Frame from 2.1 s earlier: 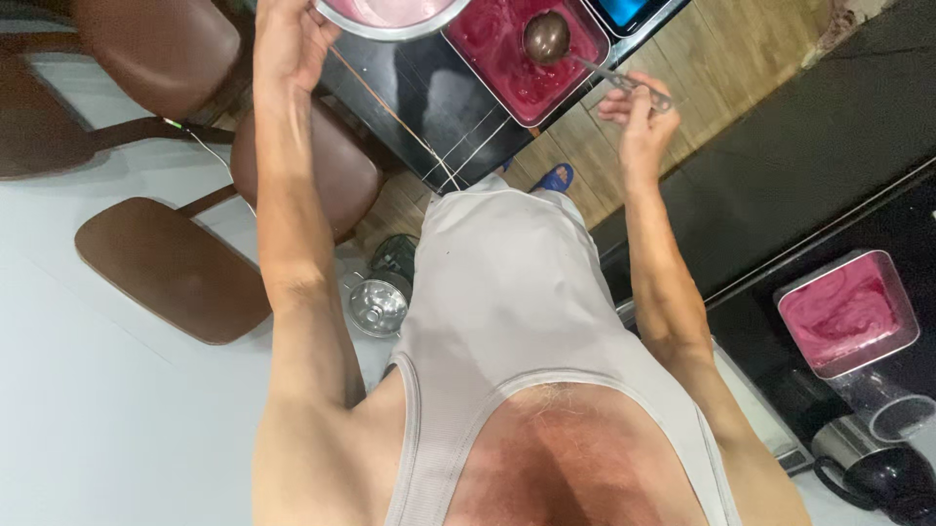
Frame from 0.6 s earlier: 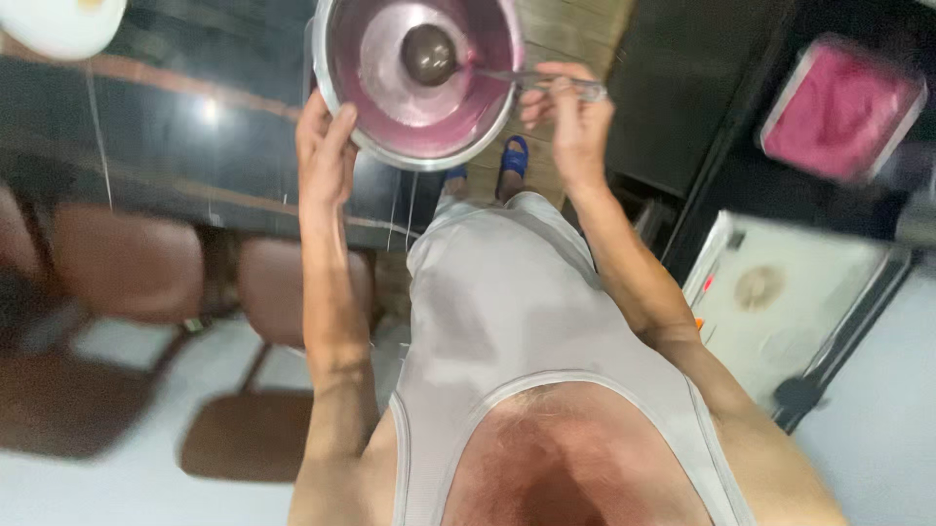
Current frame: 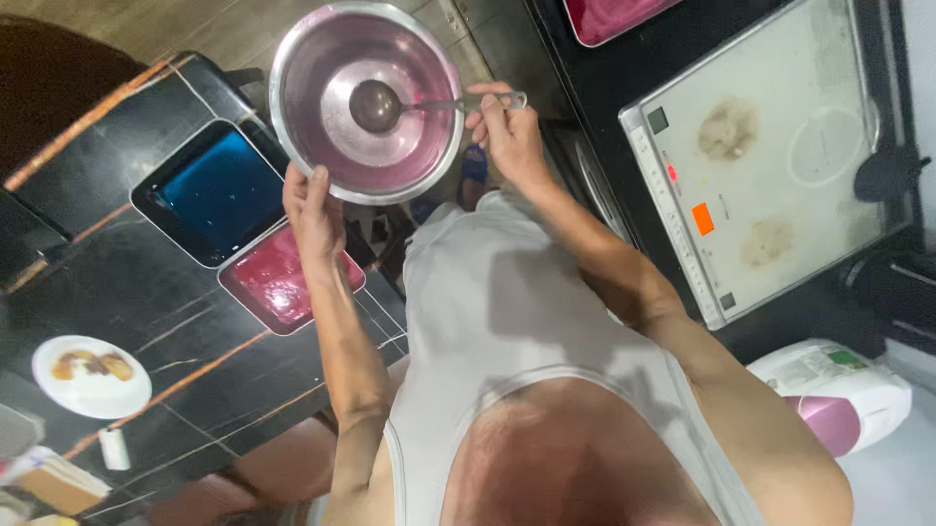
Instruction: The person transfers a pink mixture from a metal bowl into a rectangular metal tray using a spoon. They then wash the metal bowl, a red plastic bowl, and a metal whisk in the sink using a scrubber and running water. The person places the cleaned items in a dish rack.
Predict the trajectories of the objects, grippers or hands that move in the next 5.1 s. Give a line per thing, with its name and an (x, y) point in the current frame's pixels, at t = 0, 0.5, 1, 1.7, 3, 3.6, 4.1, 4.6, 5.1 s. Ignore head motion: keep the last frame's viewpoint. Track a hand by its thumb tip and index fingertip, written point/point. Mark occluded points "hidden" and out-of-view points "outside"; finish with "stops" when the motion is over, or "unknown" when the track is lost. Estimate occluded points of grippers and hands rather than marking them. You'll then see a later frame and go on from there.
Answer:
large metal mixing bowl: (367, 102) outside outside outside hidden outside stops
metal ladle: (399, 107) outside outside outside hidden outside stops
clear plastic measuring jug: (686, 58) (686, 58) (686, 58) (686, 58) outside outside outside outside outside
left hand: (322, 171)/(319, 147) outside outside outside outside outside outside unknown
right hand: (487, 97)/(469, 93) outside/(492, 2) outside outside outside outside outside outside outside

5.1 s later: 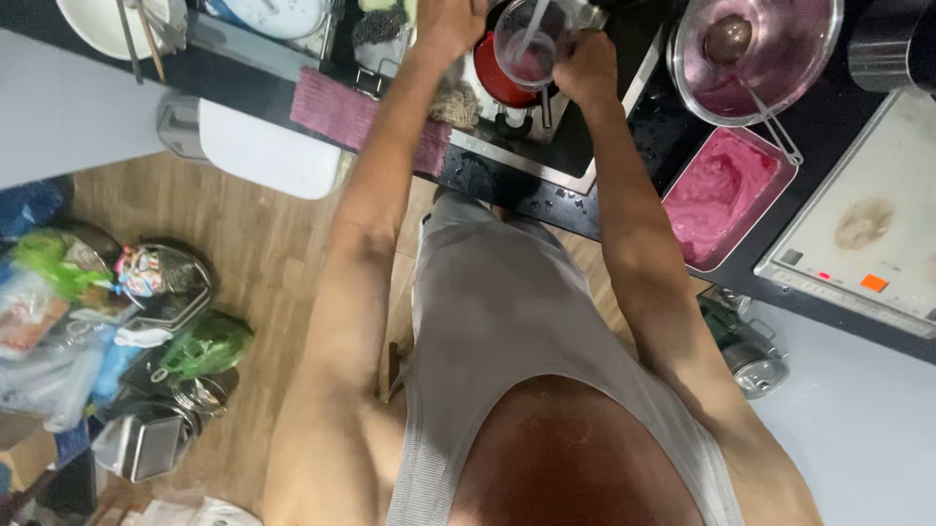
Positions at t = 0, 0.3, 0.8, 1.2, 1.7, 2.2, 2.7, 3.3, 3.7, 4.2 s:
clear plastic measuring jug: (532, 41) (530, 35) (522, 32) (527, 40) (519, 38) (517, 38) (521, 49) (514, 36) stops
beige mesh scrubber: (455, 102) (455, 102) (455, 102) (455, 102) (440, 104) (521, 111) (511, 57) (504, 31) (507, 44) (504, 34)
left hand: (485, 10)/outside (481, 33)/(473, 22) (471, 12)/(522, 28) (483, 18)/(526, 13) (476, 23)/(510, 15) (474, 27)/(508, 26) (485, 34)/(511, 30) (510, 39)/(516, 40) (496, 24)/(515, 19) (492, 39)/(518, 32)
right hand: (562, 45)/(564, 53) (552, 44)/(551, 45) (548, 32)/(543, 30) (552, 58)/(551, 39) (463, 127)/(461, 120) (531, 99)/(526, 98) (531, 39)/(527, 31) (503, 68)/(514, 55) (496, 60)/(500, 52) (501, 34)/(502, 32)

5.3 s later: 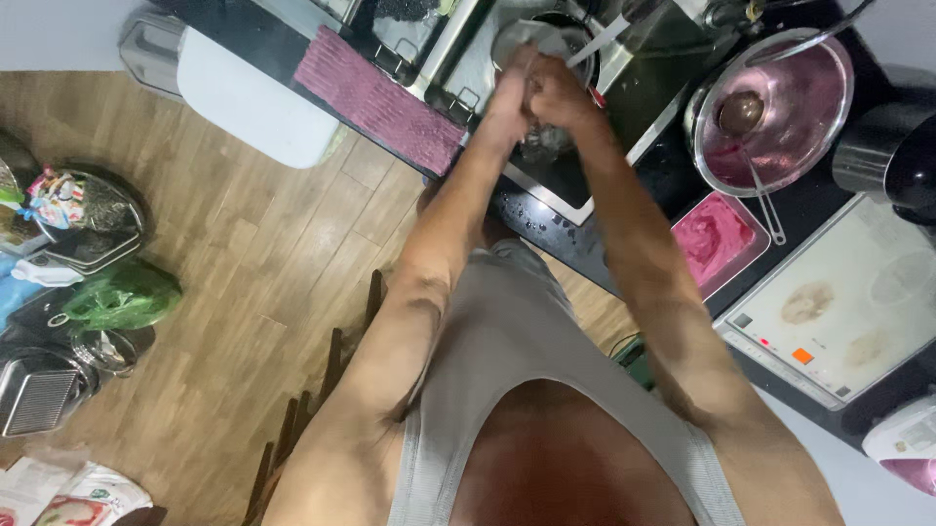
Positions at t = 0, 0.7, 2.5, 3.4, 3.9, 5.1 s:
clear plastic measuring jug: (541, 58) (555, 54) (536, 77) (538, 53) (568, 38) (565, 24)
beige mesh scrubber: (535, 66) (546, 41) (544, 83) (520, 73) (541, 53) (537, 38)
left hand: (524, 44)/(542, 49) (556, 51)/(541, 53) unknown
right hand: (529, 84)/(519, 70) (562, 45)/(556, 42) (564, 89)/(556, 77) (508, 58)/(496, 33) (516, 42)/(513, 31) (546, 8)/(535, 5)

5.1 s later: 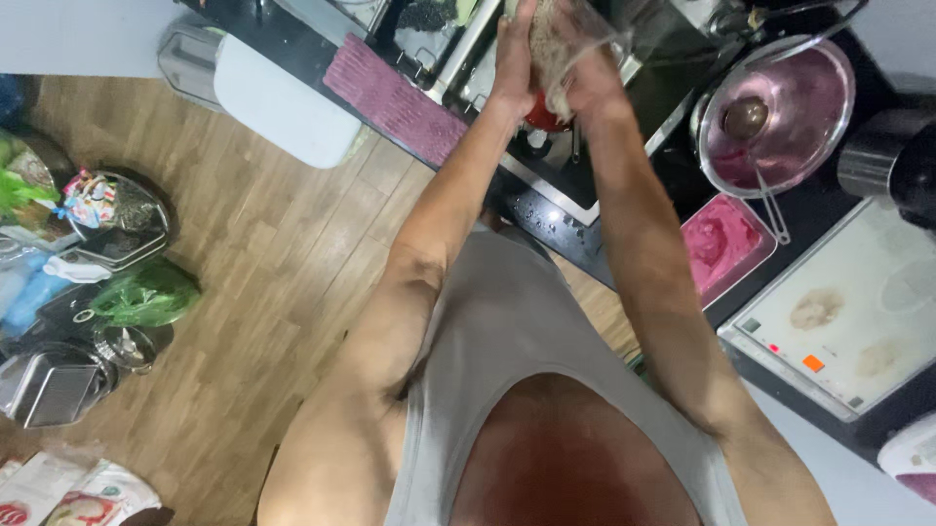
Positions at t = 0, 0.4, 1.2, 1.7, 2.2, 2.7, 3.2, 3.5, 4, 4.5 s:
clear plastic measuring jug: (576, 41) (554, 34) (590, 62) (580, 71) (620, 67) (579, 50) (582, 50) (584, 50) (581, 69) (587, 76)
beige mesh scrubber: (550, 53) (606, 84) (618, 118) (617, 122) (625, 117) (602, 108) (504, 120) (498, 119) (487, 118) (487, 118)
left hand: (532, 16)/(529, 19) outside unknown
right hand: (558, 25)/(548, 23) (626, 44)/(618, 44) (625, 70)/(622, 69) (625, 70)/(623, 81) (647, 71)/(650, 76) (627, 70)/(609, 67) (500, 112)/(504, 84) (472, 136)/(472, 122) (511, 132)/(515, 120) (543, 118)/(576, 85)

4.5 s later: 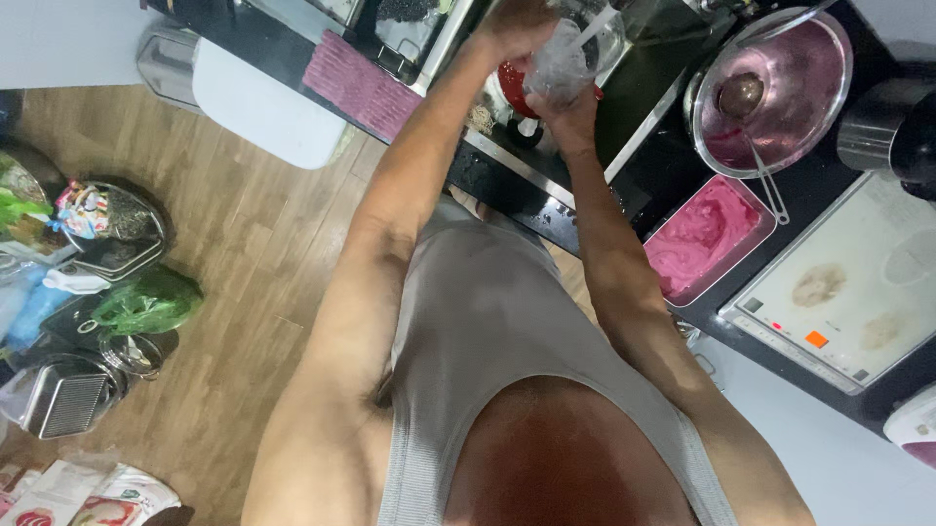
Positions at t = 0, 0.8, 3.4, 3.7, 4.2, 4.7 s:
clear plastic measuring jug: (573, 53) (571, 86) hidden hidden hidden hidden
red plastic funnel: (519, 85) (519, 85) (541, 94) (542, 88) (539, 71) (552, 68)
left hand: (556, 13)/(550, 1) outside (534, 72)/(522, 87) (520, 111)/(521, 82) (528, 132)/(527, 110) (517, 115)/(520, 91)
right hand: (530, 100)/(563, 63) (573, 116)/(608, 93) (688, 58)/(693, 57) (569, 140)/(578, 114) (556, 96)/(571, 89) (560, 104)/(558, 108)

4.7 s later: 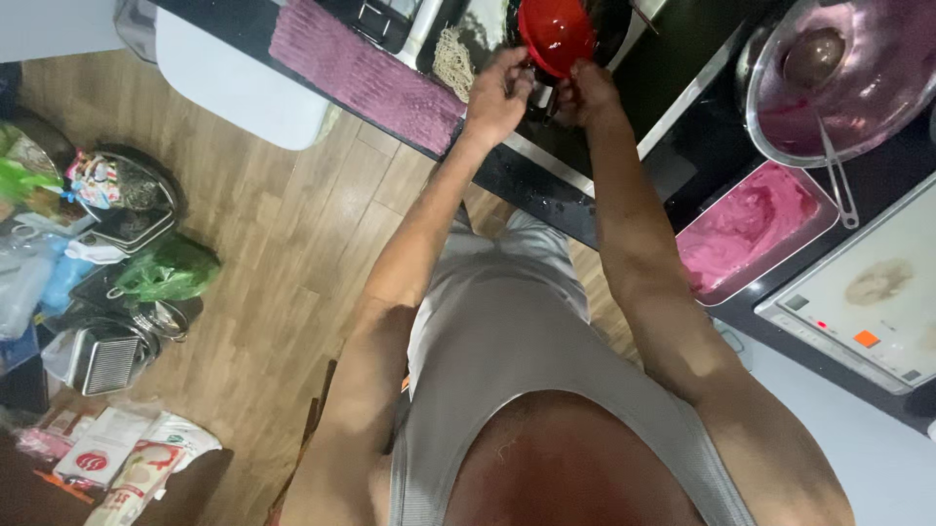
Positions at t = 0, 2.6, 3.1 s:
red plastic funnel: (556, 32) hidden (418, 87)
pink ribbed towel: (367, 75) (432, 113) (443, 135)
right hand: (575, 66)/(573, 71) (464, 128)/(482, 123) (474, 174)/(499, 161)

